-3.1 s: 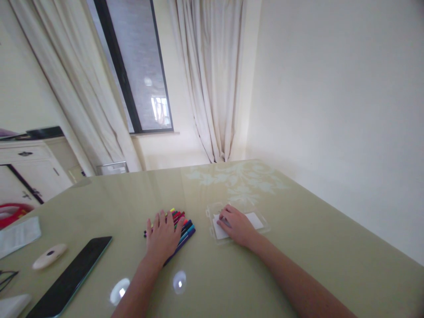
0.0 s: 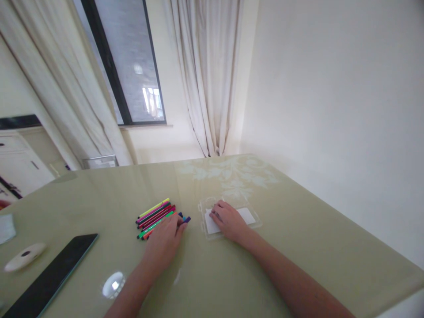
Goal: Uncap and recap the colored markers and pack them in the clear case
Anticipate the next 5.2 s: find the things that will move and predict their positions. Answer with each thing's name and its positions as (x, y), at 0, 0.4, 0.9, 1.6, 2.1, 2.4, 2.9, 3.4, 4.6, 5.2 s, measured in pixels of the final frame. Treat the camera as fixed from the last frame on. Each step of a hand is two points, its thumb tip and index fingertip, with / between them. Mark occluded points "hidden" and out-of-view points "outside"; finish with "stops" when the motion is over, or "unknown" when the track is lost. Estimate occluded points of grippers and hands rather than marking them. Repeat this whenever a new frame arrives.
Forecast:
clear plastic case: (231, 218) (231, 218) (231, 218) (231, 218) (233, 219) (234, 220) (233, 220) (257, 209) stops
purple marker: (175, 230) (195, 221) (203, 216) (217, 209) (212, 223) (210, 223) (209, 225) (201, 218) (195, 230) (196, 239)
left hand: (185, 223)/(183, 228) (197, 221)/(202, 213) (201, 221)/(204, 218) (208, 240)/(210, 227) (211, 247)/(211, 227) (210, 247)/(215, 232) (209, 247)/(215, 233) (196, 227)/(201, 221) (198, 228)/(198, 230) (205, 239)/(204, 238)
right hand: (211, 214)/(211, 217) (198, 217)/(201, 222) (208, 206)/(205, 205) (220, 196)/(216, 192) (211, 208)/(208, 202) (209, 212)/(207, 203) (208, 217)/(204, 211) (207, 213)/(206, 203) (201, 226)/(197, 227) (207, 202)/(205, 204)

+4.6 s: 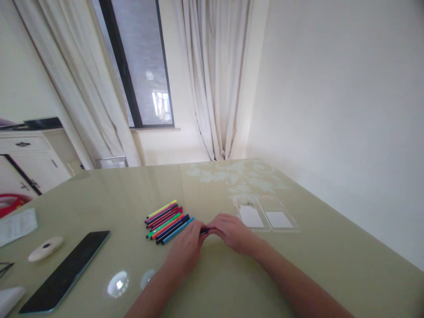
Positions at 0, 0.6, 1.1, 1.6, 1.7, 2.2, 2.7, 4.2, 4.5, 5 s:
purple marker: (202, 233) (197, 247) (191, 245) (215, 245) (214, 247) (198, 246) stops
light blue marker: (178, 231) (178, 231) (178, 231) (178, 231) (178, 231) (184, 229) (196, 231) (189, 243) (192, 243) (192, 243)
black marker: (174, 230) (174, 230) (174, 230) (174, 230) (174, 230) (174, 230) (174, 230) (174, 230) (180, 226) (200, 226)
purple marker cap: hidden (214, 206) (220, 210) stops
left hand: (205, 231)/(205, 233) (212, 242)/(210, 242) (196, 242)/(200, 239) (210, 247)/(212, 246) (208, 249)/(209, 247) (184, 224)/(182, 226) (192, 231)/(194, 232) (201, 245)/(198, 240) (180, 225)/(179, 226) (201, 227)/(204, 229)
right hand: (209, 229)/(204, 230) (214, 205)/(211, 208) (220, 210)/(219, 212) (224, 209)/(221, 211) (225, 209)/(222, 209) (236, 212)/(233, 205) (206, 228)/(201, 218) (224, 212)/(223, 212) (223, 211)/(222, 211) (208, 227)/(209, 224)

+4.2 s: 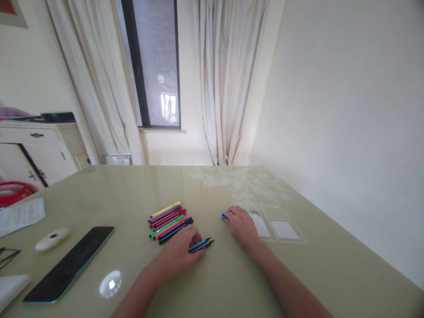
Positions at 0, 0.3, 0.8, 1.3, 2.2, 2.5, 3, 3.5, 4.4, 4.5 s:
black marker: (176, 231) (182, 228) (203, 229) (182, 221) (191, 238) stops
dark blue marker: (175, 229) (175, 229) (175, 229) (177, 228) (180, 226) (186, 224) (186, 229) (186, 234) hidden hidden
orange marker: (171, 228) (171, 228) (171, 228) (171, 228) (171, 228) (171, 228) (171, 228) (171, 228) (196, 225) (206, 229)
black marker cap: hidden hidden hidden (238, 207) (233, 215) stops
dark blue marker cap: hidden hidden hidden hidden hidden hidden (237, 206) (234, 216) hidden hidden
left hand: (202, 250)/(199, 244) (182, 227)/(181, 229) (202, 232)/(205, 233) (187, 220)/(187, 219) (178, 225)/(178, 226) (185, 225)/(188, 223) (180, 219)/(181, 217) (189, 230)/(189, 231) (194, 224)/(195, 226) (203, 231)/(205, 231)
right hand: (226, 218)/(225, 218) (225, 217)/(224, 217) (210, 232)/(211, 229) (237, 207)/(235, 209) (235, 214)/(233, 217) (219, 218)/(216, 211) (234, 208)/(230, 206) (235, 217)/(231, 218) (219, 221)/(218, 213) (210, 232)/(207, 225)

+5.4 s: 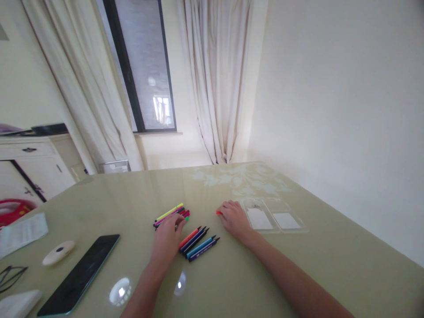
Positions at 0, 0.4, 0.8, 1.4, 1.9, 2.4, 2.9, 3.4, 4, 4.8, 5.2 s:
bright green marker: (179, 223) (180, 226) (205, 229) (180, 226) (182, 230) (182, 230) (182, 231) (185, 237) stops
magenta marker: (175, 224) (175, 224) (175, 224) hidden hidden hidden hidden hidden (180, 223) (206, 224) (181, 224)
bright green marker cap: hidden hidden hidden (243, 205) (238, 210) (238, 212) (239, 209) (243, 213) stops
left hand: (184, 220)/(185, 223) (181, 224)/(181, 227) (204, 231)/(206, 231) (184, 222)/(183, 223) (186, 227)/(185, 228) (186, 227)/(185, 228) (188, 227)/(186, 230) (179, 221)/(180, 223) (176, 223)/(175, 225) (201, 225)/(201, 230) (179, 223)/(181, 226)
right hand: (220, 213)/(218, 215) (220, 214)/(218, 212) (211, 229)/(210, 227) (242, 206)/(241, 206) (237, 212)/(235, 211) (240, 214)/(236, 213) (239, 211)/(236, 210) (245, 213)/(244, 214) (247, 214)/(244, 214) (217, 222)/(212, 221) (236, 199)/(232, 200)

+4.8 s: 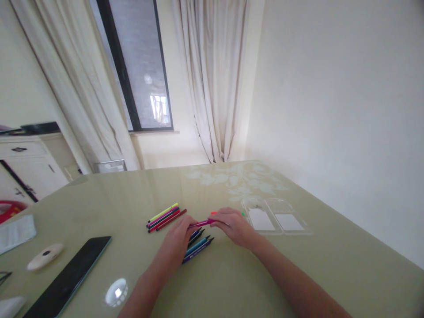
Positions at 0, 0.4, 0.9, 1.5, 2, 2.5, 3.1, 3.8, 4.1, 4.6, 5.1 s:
magenta marker: (200, 223) (174, 223) (177, 234) stops
brown marker: (172, 220) (173, 218) (174, 216) (185, 214) (201, 225) (173, 221) (175, 231) stops
red marker: (164, 221) (164, 221) (164, 221) (164, 221) (164, 221) (164, 221) (167, 218) (202, 222) (203, 223) (170, 220) (169, 229)
magenta marker cap: hidden (231, 199) (219, 207) stops
brown marker cap: hidden hidden hidden hidden hidden (237, 199) (227, 206) stops
red marker cap: hidden hidden hidden hidden hidden hidden hidden hidden hidden (237, 203) (228, 217)
left hand: (195, 224)/(195, 230) (173, 222)/(175, 225) (169, 218)/(171, 219) (176, 218)/(178, 218) (199, 228)/(201, 228) (172, 220)/(173, 223) (161, 219)/(162, 221) (198, 226)/(199, 225) (202, 225)/(201, 231) (169, 218)/(170, 221) (160, 217)/(161, 217)
right hand: (211, 221)/(206, 221) (231, 198)/(228, 199) (222, 204)/(220, 208) (216, 217)/(213, 208) (211, 226)/(207, 224) (237, 200)/(233, 199) (233, 208)/(227, 208) (208, 224)/(205, 222) (210, 225)/(205, 224) (236, 203)/(234, 204) (227, 218)/(225, 218)

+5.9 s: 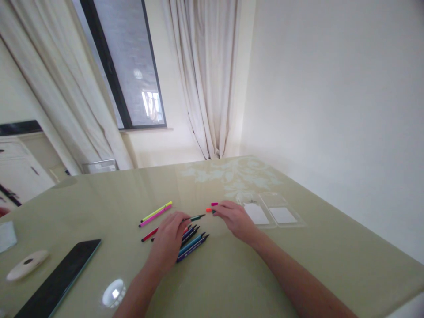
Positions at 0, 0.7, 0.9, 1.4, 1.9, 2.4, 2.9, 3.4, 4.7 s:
dark green marker: (192, 220) (157, 229) (157, 229) (157, 229) (157, 229) (157, 229) (157, 229) (157, 229) hidden
pink marker: (156, 216) (157, 213) (157, 214) (197, 219) (197, 217) (155, 205) (162, 220) (160, 225) hidden
dark green marker cap: (215, 212) (233, 214) (233, 214) (233, 214) (233, 215) (234, 215) (234, 215) (234, 215) hidden
pink marker cap: hidden hidden hidden hidden hidden (241, 192) (231, 202) (231, 204) hidden
left hand: (185, 218)/(187, 223) (151, 215)/(153, 214) (150, 217)/(150, 218) (190, 219)/(190, 220) (192, 217)/(194, 219) (150, 207)/(151, 208) (155, 218)/(157, 220) (144, 218)/(144, 218) (180, 220)/(174, 213)
right hand: (218, 211)/(211, 210) (233, 215)/(233, 215) (233, 215)/(233, 215) (208, 220)/(205, 214) (211, 213)/(209, 213) (241, 191)/(236, 193) (236, 203)/(232, 205) (238, 203)/(232, 206) (227, 213)/(225, 212)

